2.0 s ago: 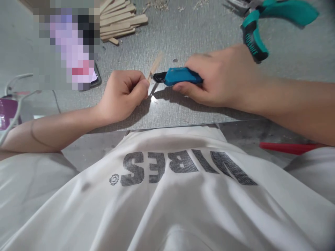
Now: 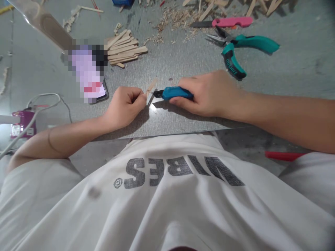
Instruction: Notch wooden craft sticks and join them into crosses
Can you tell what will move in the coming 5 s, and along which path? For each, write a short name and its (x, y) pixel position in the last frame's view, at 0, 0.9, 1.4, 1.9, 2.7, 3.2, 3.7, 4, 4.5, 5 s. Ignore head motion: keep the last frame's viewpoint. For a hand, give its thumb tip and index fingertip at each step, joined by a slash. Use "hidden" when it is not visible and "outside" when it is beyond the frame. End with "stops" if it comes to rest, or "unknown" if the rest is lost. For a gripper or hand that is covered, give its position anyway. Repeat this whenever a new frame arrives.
wooden craft stick: (150, 87) (151, 88) (152, 88) (150, 91) (152, 87) (153, 86) (152, 87) (152, 86) (152, 88) (156, 81)
blue utility knife: (176, 93) (175, 91) (174, 93) (177, 86) (175, 91) (175, 92) (176, 87) (175, 93) (178, 83) (181, 89)
left hand: (145, 98)/(130, 108) (148, 98)/(133, 110) (149, 100)/(133, 110) (146, 100)/(134, 111) (146, 99)/(136, 111) (147, 98)/(137, 111) (146, 98)/(135, 112) (147, 96)/(137, 112) (147, 98)/(136, 112) (149, 92)/(145, 105)
right hand: (167, 97)/(176, 95) (166, 97)/(175, 94) (165, 99)/(172, 96) (167, 94)/(178, 88) (166, 97)/(175, 93) (165, 97)/(174, 95) (167, 93)/(178, 91) (165, 99)/(173, 97) (169, 91)/(179, 87) (170, 96)/(178, 92)

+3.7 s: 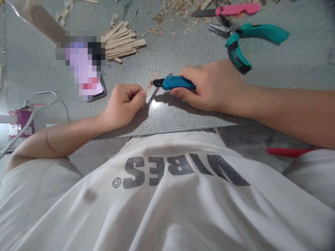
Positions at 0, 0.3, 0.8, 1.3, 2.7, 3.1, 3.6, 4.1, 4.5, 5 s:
wooden craft stick: (151, 83) (151, 82) (151, 84) (155, 77) (174, 110) (179, 107) (178, 106) (180, 107) (182, 115) (181, 119)
blue utility knife: (176, 82) (175, 89) (178, 79) (182, 85) (188, 100) (187, 98) (185, 97) (184, 99) (188, 105) (191, 106)
left hand: (145, 94)/(134, 109) (146, 93)/(136, 109) (146, 94)/(135, 110) (148, 88)/(144, 102) (162, 104)/(155, 117) (162, 108)/(156, 119) (163, 109)/(154, 119) (161, 109)/(155, 119) (154, 114)/(153, 124) (153, 114)/(152, 124)
right hand: (167, 89)/(178, 87) (165, 95)/(173, 93) (169, 86)/(179, 83) (170, 92)/(178, 88) (186, 108)/(181, 104) (185, 108)/(179, 107) (182, 108)/(185, 106) (181, 108)/(190, 107) (189, 111)/(191, 111) (191, 113)/(192, 110)

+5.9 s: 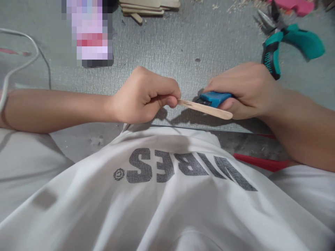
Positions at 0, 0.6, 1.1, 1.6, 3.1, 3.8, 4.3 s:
wooden craft stick: (204, 109) (204, 109) (206, 111) (208, 102) hidden (195, 37) (198, 73)
blue utility knife: (215, 98) (213, 97) (213, 98) (221, 90) (214, 89) (208, 71) (207, 87)
left hand: (175, 101)/(169, 112) (180, 105)/(169, 111) (181, 105)/(169, 112) (189, 98)/(171, 111) unknown
right hand: (217, 108)/(205, 105) (212, 109)/(206, 104) (209, 110)/(201, 101) (226, 99)/(207, 97) (212, 99)/(204, 96) (205, 78)/(191, 79) (205, 97)/(192, 93)

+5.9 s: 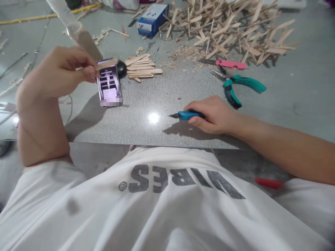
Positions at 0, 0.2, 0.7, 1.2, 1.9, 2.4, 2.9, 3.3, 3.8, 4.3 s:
wooden craft stick: hidden (106, 66) (114, 70) (109, 113) (113, 118) (137, 106) (169, 89) (181, 112) (184, 126) (184, 124)
blue utility knife: (188, 115) (190, 113) (190, 114) (189, 118) (189, 118) (188, 120) (197, 114) (190, 116) (193, 120) (189, 119)
right hand: (183, 120)/(183, 120) (184, 119)/(185, 118) (185, 120)/(187, 118) (185, 125)/(184, 120) (185, 124)/(183, 119) (187, 128)/(181, 121) (192, 124)/(185, 115) (187, 125)/(181, 119) (191, 130)/(182, 125) (194, 129)/(183, 124)

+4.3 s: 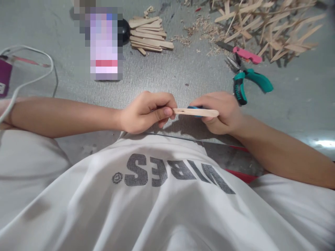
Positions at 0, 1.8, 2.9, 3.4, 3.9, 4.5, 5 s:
wooden craft stick: (195, 112) (192, 129) (199, 103) (195, 101) (188, 112) (177, 121) (174, 127)
blue utility knife: (195, 108) (197, 121) (197, 113) (203, 115) (205, 109) (210, 111) (201, 120)
left hand: (191, 117)/(167, 121) (178, 127)/(164, 130) (175, 108)/(172, 116) (174, 100)/(170, 109) (164, 105)/(157, 102) (154, 117)/(150, 108) (156, 123)/(145, 111)
right hand: (200, 120)/(185, 114) (200, 128)/(186, 122) (205, 114)/(186, 120) (203, 104)/(195, 128) (202, 118)/(197, 124) (196, 123)/(192, 118) (193, 130)/(185, 121)

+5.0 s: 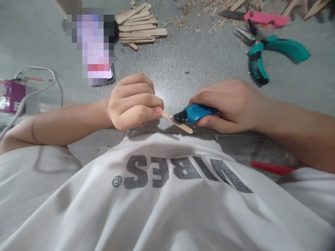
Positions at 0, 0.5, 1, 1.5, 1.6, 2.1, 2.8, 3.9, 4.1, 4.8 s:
wooden craft stick: (176, 122) (179, 123) (174, 122) (176, 116) (176, 113) (175, 74) (172, 68) (179, 85) (193, 96) (201, 19)
blue utility knife: (198, 113) (200, 96) (199, 115) (202, 91) (203, 85) (202, 75) (205, 80) stops
teal-handled pliers: (267, 50) (267, 50) (267, 50) (267, 50) (267, 50) (267, 50) (278, 33) (237, 54) (235, 56) outside
left hand: (154, 121)/(145, 109) (156, 127)/(149, 117) (158, 119)/(141, 108) (160, 118)/(140, 103) (160, 116)/(140, 101) (163, 75)/(151, 81) (164, 66)/(151, 75) (173, 77)/(157, 84) (188, 87)/(173, 85) (201, 16)/(177, 24)
right hand: (194, 125)/(188, 114) (195, 109)/(192, 106) (196, 126)/(186, 115) (198, 101)/(190, 98) (196, 94)/(189, 90) (191, 75)/(197, 66) (243, 59)/(264, 46) (208, 83)/(202, 54) (204, 84)/(200, 49) (248, 20)/outside

